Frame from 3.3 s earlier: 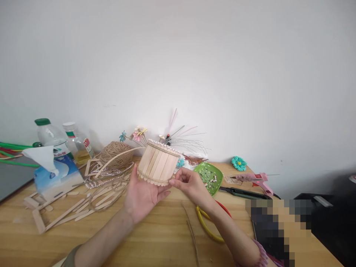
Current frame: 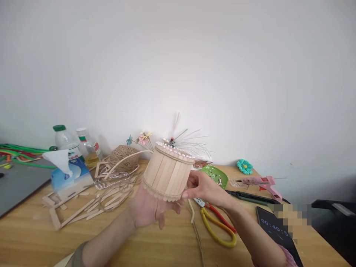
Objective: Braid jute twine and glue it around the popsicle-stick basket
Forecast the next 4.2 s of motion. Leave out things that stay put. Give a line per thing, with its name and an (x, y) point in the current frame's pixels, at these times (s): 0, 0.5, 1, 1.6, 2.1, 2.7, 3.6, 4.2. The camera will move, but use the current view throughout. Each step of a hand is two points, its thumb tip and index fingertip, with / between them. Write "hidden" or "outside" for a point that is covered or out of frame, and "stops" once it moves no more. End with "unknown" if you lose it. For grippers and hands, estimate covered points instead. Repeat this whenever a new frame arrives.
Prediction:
popsicle-stick basket with pearl rim: (168, 172) (180, 158) (173, 157) (165, 155) (163, 152) (159, 155) (168, 157) (167, 162)
braided jute twine: (166, 197) (175, 172) (167, 171) (163, 168) (165, 167) (162, 173) (169, 176) (169, 184)
left hand: (161, 177)/(183, 188) (159, 157)/(167, 169) (169, 168)/(163, 154) (156, 157)/(161, 153) (147, 156)/(162, 152) (142, 157)/(161, 150) (146, 159)/(156, 152) (169, 181)/(152, 151)
right hand: (179, 197)/(181, 188) (190, 182)/(183, 180) (178, 175)/(177, 175) (180, 166)/(179, 164) (178, 168)/(181, 172) (170, 172)/(179, 163) (174, 174)/(182, 149) (171, 184)/(183, 155)

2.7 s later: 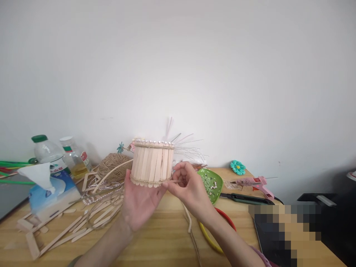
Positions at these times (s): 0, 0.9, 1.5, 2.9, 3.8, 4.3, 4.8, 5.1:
popsicle-stick basket with pearl rim: (152, 163) (161, 165) (160, 171) (149, 165) stops
braided jute twine: (155, 182) (163, 186) (162, 195) (160, 187) (156, 198) (155, 195) stops
left hand: (133, 167)/(154, 157) (137, 169)/(148, 160) (162, 193)/(143, 159) (152, 185)/(140, 161) (159, 194)/(137, 162) (155, 192)/(136, 165) (149, 189)/(137, 163) (151, 190)/(138, 165)
right hand: (163, 183)/(173, 171) (167, 184)/(175, 156) (165, 195)/(176, 162) (173, 191)/(174, 196) (159, 188)/(165, 198) (157, 194)/(159, 197) (178, 180)/(178, 200) (158, 204)/(163, 201)

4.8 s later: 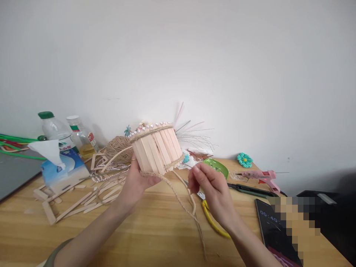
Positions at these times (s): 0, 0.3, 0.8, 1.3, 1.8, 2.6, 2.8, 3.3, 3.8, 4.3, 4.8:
popsicle-stick basket with pearl rim: (157, 150) (158, 151) (158, 155) (158, 156) (153, 156) (155, 156) (155, 154) (162, 165) (163, 177) (167, 186) (161, 171)
braided jute twine: (166, 180) (167, 179) (169, 176) (167, 177) (163, 178) (163, 176) (161, 171) (163, 171) (168, 164) (172, 177) (176, 200)
left hand: (162, 173)/(147, 147) (163, 174)/(148, 149) (165, 176)/(150, 150) (165, 178)/(147, 148) (164, 179)/(138, 144) (160, 179)/(144, 151) (157, 174)/(148, 154) (155, 168)/(164, 169) (150, 162)/(169, 175) (149, 165)/(170, 180) (155, 184)/(158, 166)
right hand: (192, 167)/(191, 187) (172, 189)/(176, 187) (182, 175)/(182, 183) (179, 176)/(183, 178) (177, 174)/(181, 181) (171, 174)/(179, 174) (187, 163)/(191, 159) (177, 174)/(182, 155) (170, 219)/(176, 160) (169, 207)/(173, 177) (169, 224)/(179, 173)

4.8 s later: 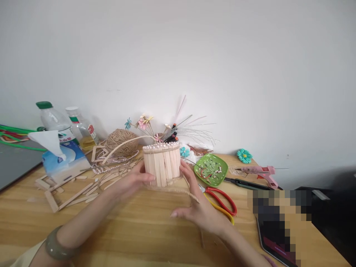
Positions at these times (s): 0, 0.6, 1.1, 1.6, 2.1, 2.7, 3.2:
popsicle-stick basket with pearl rim: (162, 164) (165, 169) (180, 191) (178, 201) (168, 169) (173, 180) (170, 182)
braided jute twine: (177, 191) (156, 216) (111, 191) (105, 189) (121, 202) (139, 218) (137, 233)
left hand: (156, 176)/(159, 158) (160, 188)/(152, 151) (160, 197)/(166, 201) (158, 206)/(170, 171) (164, 191)/(158, 157) (158, 201)/(160, 160) (160, 197)/(167, 158)
right hand: (170, 213)/(180, 165) (193, 179)/(187, 164) (191, 181)/(181, 168) (195, 188)/(178, 176) (189, 165)/(185, 163) (183, 167)/(182, 168) (177, 172)/(172, 162)

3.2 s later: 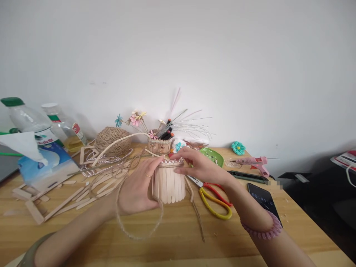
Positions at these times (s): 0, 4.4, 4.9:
popsicle-stick basket with pearl rim: (169, 181) (199, 171) (198, 171)
braided jute twine: (136, 238) (166, 200) (165, 202)
pink hot glue gun: (255, 162) (244, 223) hidden
left hand: (159, 197)/(164, 156) (199, 189)/(200, 172) (195, 189)/(197, 170)
right hand: (175, 170)/(170, 160) (265, 218)/(268, 237) unknown

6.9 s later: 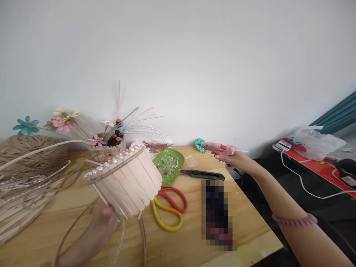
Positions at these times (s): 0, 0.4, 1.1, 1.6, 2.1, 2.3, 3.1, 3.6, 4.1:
popsicle-stick basket with pearl rim: (126, 182) (126, 176) (121, 173) (119, 173) (117, 173) (115, 172) (115, 171) (122, 176) (124, 176)
braided jute twine: (120, 241) (114, 237) outside outside outside outside (173, 166) (178, 165) (180, 170)
left hand: (105, 205)/(125, 175) (107, 191)/(125, 169) (109, 190)/(120, 169) unknown

